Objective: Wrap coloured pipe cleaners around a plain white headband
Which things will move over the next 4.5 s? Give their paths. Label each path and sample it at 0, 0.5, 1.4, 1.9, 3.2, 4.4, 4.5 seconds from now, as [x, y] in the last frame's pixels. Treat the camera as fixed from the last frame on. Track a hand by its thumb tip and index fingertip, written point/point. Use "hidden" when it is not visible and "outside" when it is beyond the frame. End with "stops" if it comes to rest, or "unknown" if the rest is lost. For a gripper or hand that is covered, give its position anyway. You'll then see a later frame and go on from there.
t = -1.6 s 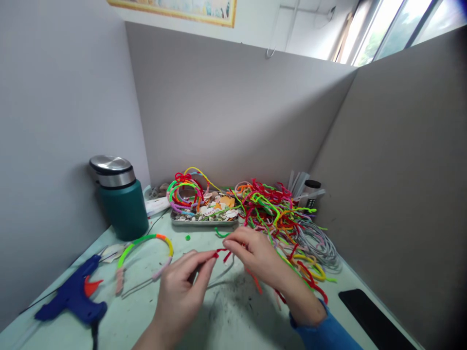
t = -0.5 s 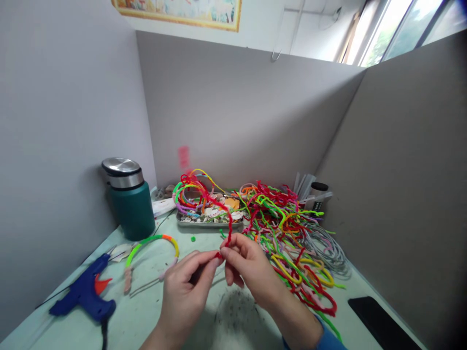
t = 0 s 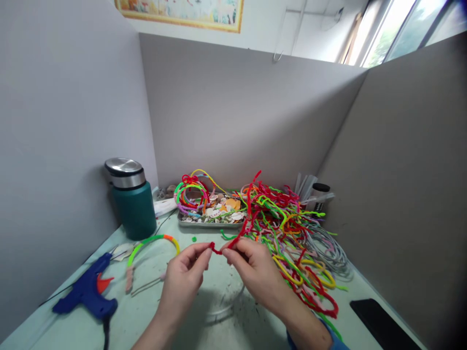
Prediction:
plain white headband: [221, 314] [223, 301] [225, 301] [235, 306] [223, 338] [230, 339] [230, 341]
red pipe cleaner: [248, 214] [254, 216] [240, 210] [248, 208] [244, 210] [241, 230] [243, 223]
left hand: [213, 249]/[214, 246] [220, 258]/[223, 258] [230, 277]/[230, 271] [220, 259]/[220, 260] [222, 257]/[224, 261] [227, 268]/[225, 268] [228, 269]/[226, 265]
right hand: [226, 249]/[225, 262] [226, 254]/[230, 269] [228, 256]/[236, 265] [232, 237]/[233, 247] [223, 260]/[223, 262] [225, 255]/[230, 266] [224, 256]/[230, 266]

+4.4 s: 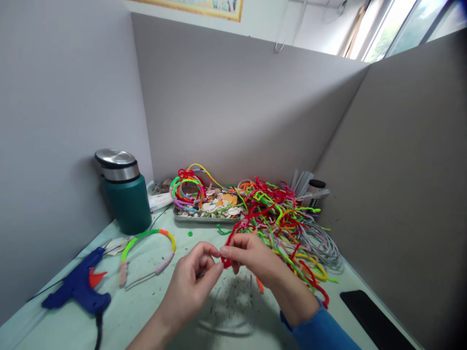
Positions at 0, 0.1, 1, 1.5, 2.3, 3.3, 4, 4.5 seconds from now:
plain white headband: [225, 332] [225, 334] [221, 317] [219, 325] [215, 322] hidden [220, 293] [219, 325]
red pipe cleaner: [237, 225] [240, 218] [233, 221] [233, 242] [215, 245] [225, 241] [251, 218] [250, 215]
left hand: [223, 262]/[221, 262] [223, 263]/[222, 260] [218, 253]/[219, 250] [218, 252]/[219, 254] [218, 249]/[217, 246] [218, 256]/[222, 255] [213, 256]/[218, 255] [209, 242]/[211, 244]
right hand: [221, 250]/[226, 260] [220, 250]/[226, 260] [222, 247]/[220, 250] [222, 248]/[221, 252] [219, 252]/[218, 256] [222, 236]/[223, 259] [223, 240]/[223, 247] [221, 244]/[222, 252]

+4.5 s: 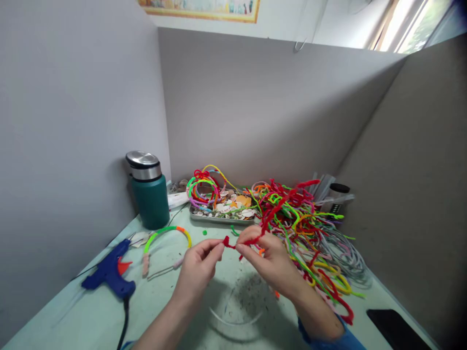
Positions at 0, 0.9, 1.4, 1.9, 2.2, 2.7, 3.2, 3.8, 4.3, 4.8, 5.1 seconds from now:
plain white headband: [236, 325] outside [233, 338] [246, 321] [237, 308] [246, 329] [240, 317] [242, 327] [239, 321] [240, 326] [240, 329]
red pipe cleaner: [269, 218] [245, 223] [246, 229] [247, 229] [249, 231] [290, 245] [279, 297] [286, 282] [286, 286] [266, 263] [260, 246]
left hand: [226, 242]/[228, 245] [245, 269]/[251, 273] [247, 273]/[249, 276] [239, 265]/[240, 252] [235, 256]/[238, 250] [235, 253]/[236, 249] [233, 251]/[234, 246] [235, 251]/[233, 256] [232, 248]/[228, 259] [231, 247]/[228, 257] [234, 250]/[232, 257]
right hand: [239, 245]/[239, 253] [237, 252]/[244, 264] [244, 258]/[247, 263] unknown

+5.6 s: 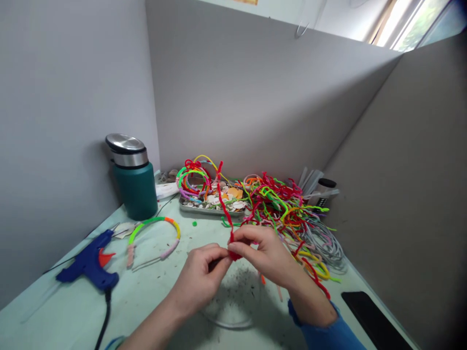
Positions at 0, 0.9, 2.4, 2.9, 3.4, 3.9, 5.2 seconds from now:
plain white headband: [231, 326] [232, 294] [228, 322] [216, 330] [256, 328] [265, 314] [230, 341]
red pipe cleaner: [225, 210] [243, 215] [256, 248] [261, 233] [222, 226] [213, 216] [240, 216]
left hand: [232, 258]/[237, 267] [230, 257]/[231, 252] [214, 234]/[214, 240] [223, 241]/[223, 250] [230, 255]/[232, 260] [232, 255]/[232, 270] [219, 238]/[218, 246]
right hand: [232, 245]/[233, 252] [233, 236]/[237, 248] [225, 235]/[219, 238] [222, 239]/[221, 244] [223, 246]/[225, 245] [223, 243]/[226, 246] [224, 237]/[225, 239]

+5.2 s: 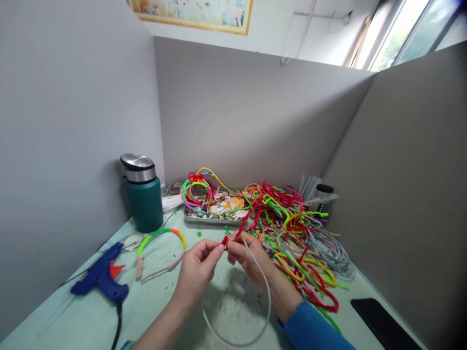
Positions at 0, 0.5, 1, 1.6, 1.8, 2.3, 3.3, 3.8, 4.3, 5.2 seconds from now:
plain white headband: [239, 344] [229, 322] [230, 320] [235, 315] [236, 316] [233, 326] [232, 334] stops
red pipe cleaner: [243, 223] [242, 235] [243, 234] [244, 232] [245, 231] [244, 232] [237, 225] [239, 224] [217, 223] [219, 224]
right hand: [229, 244]/[230, 246] [225, 243]/[225, 250] [227, 242]/[226, 247] [230, 243]/[228, 247] [229, 243]/[228, 247] [228, 244]/[227, 249] [224, 248]/[224, 251] [225, 245]/[223, 248] [225, 245]/[225, 254] [231, 242]/[226, 256]

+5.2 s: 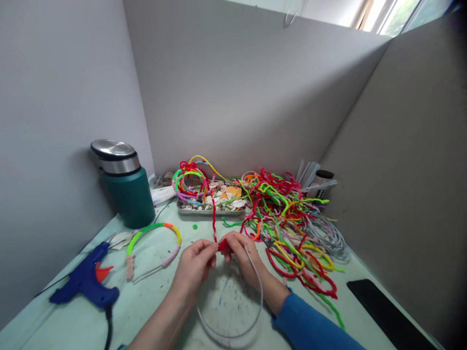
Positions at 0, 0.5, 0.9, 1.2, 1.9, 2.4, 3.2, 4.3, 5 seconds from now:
plain white headband: [231, 336] [231, 346] [232, 331] [235, 323] [232, 320] [227, 314] [228, 324] [224, 335] [263, 329]
red pipe cleaner: [215, 218] [225, 224] [227, 228] [224, 231] [234, 224] [231, 223] [231, 217] [217, 215] [234, 225]
left hand: [220, 242]/[216, 254] [228, 249]/[223, 262] [227, 250]/[226, 248] [227, 253]/[228, 247] [218, 240]/[217, 241] [215, 239]/[212, 246] [217, 247]/[219, 257] [223, 243]/[220, 258] [232, 256]/[224, 270]
right hand: [229, 236]/[224, 252] [225, 238]/[222, 244] [225, 238]/[227, 245] [223, 242]/[225, 248] [225, 239]/[229, 249] [224, 239]/[226, 245] [219, 245]/[220, 250] [223, 241]/[222, 244] [227, 239]/[223, 244]

